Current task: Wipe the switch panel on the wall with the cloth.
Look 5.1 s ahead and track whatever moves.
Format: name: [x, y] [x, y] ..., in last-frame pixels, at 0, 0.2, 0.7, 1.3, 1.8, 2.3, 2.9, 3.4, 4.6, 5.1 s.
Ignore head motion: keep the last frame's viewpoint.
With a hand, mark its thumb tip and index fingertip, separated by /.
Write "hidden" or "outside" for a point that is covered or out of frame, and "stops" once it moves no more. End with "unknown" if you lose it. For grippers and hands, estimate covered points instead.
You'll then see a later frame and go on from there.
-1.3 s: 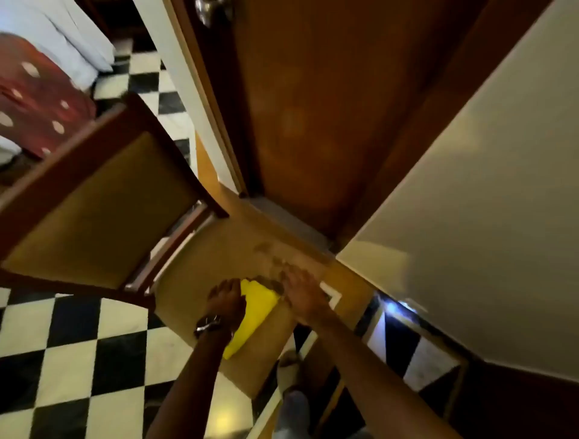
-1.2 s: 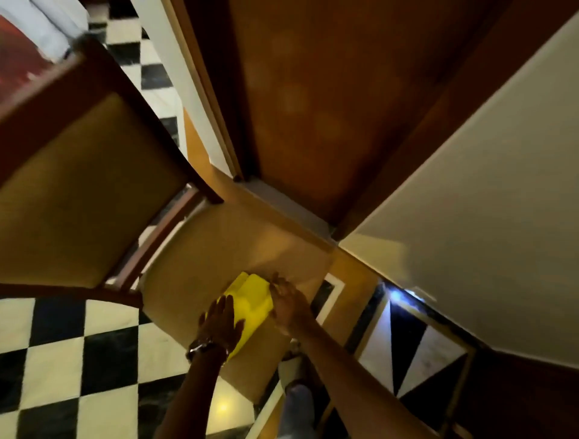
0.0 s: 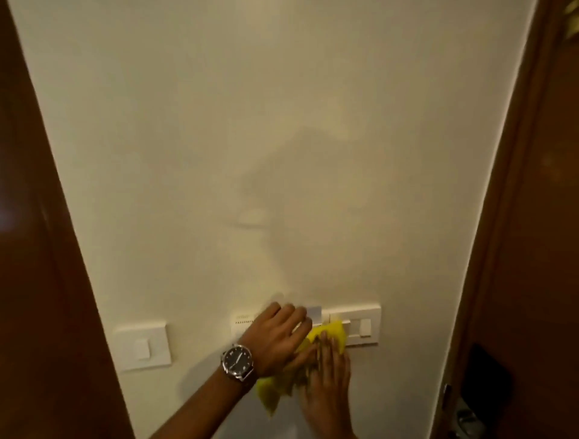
yellow cloth: [300, 360] [291, 348] [301, 349] [293, 345] [294, 365] [284, 356] [296, 366] [295, 346] [278, 361] [295, 351]
left hand: [310, 334]/[298, 321] [300, 230]/[293, 196] [298, 224]/[293, 181] stops
right hand: [306, 365]/[318, 343] [290, 351]/[317, 329] [299, 354]/[324, 327] [289, 354]/[309, 326] [292, 376]/[299, 347] [279, 367]/[290, 334] [296, 379]/[305, 346] [290, 349]/[317, 323] [269, 369]/[300, 344] [290, 351]/[321, 333]

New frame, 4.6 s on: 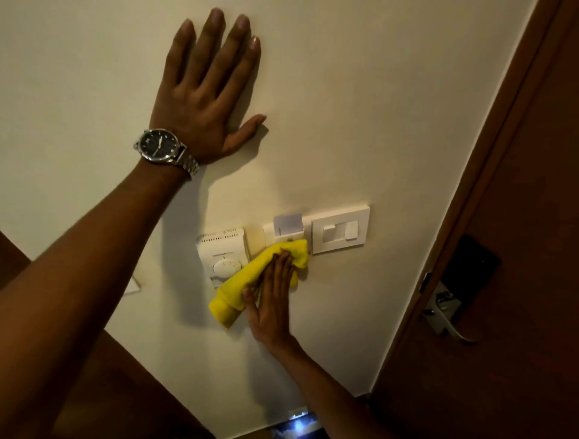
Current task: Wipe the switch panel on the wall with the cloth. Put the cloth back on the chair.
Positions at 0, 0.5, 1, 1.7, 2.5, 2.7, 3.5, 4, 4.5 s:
yellow cloth: [256, 275] [274, 262] [259, 278] [267, 265] [275, 274] [274, 266] [262, 276] [248, 315] outside
left hand: [259, 105]/[243, 29] [259, 104]/[241, 30] [258, 102]/[240, 25] [255, 99]/[235, 26] [254, 102]/[235, 28] [255, 103]/[237, 29] [255, 101]/[244, 33] [236, 357]/[227, 349] outside
right hand: [248, 283]/[281, 255] [270, 263]/[303, 241] [250, 283]/[286, 261] [255, 272]/[293, 246] [272, 285]/[288, 253] [264, 273]/[293, 240] [261, 289]/[264, 258] [267, 293]/[260, 281] outside

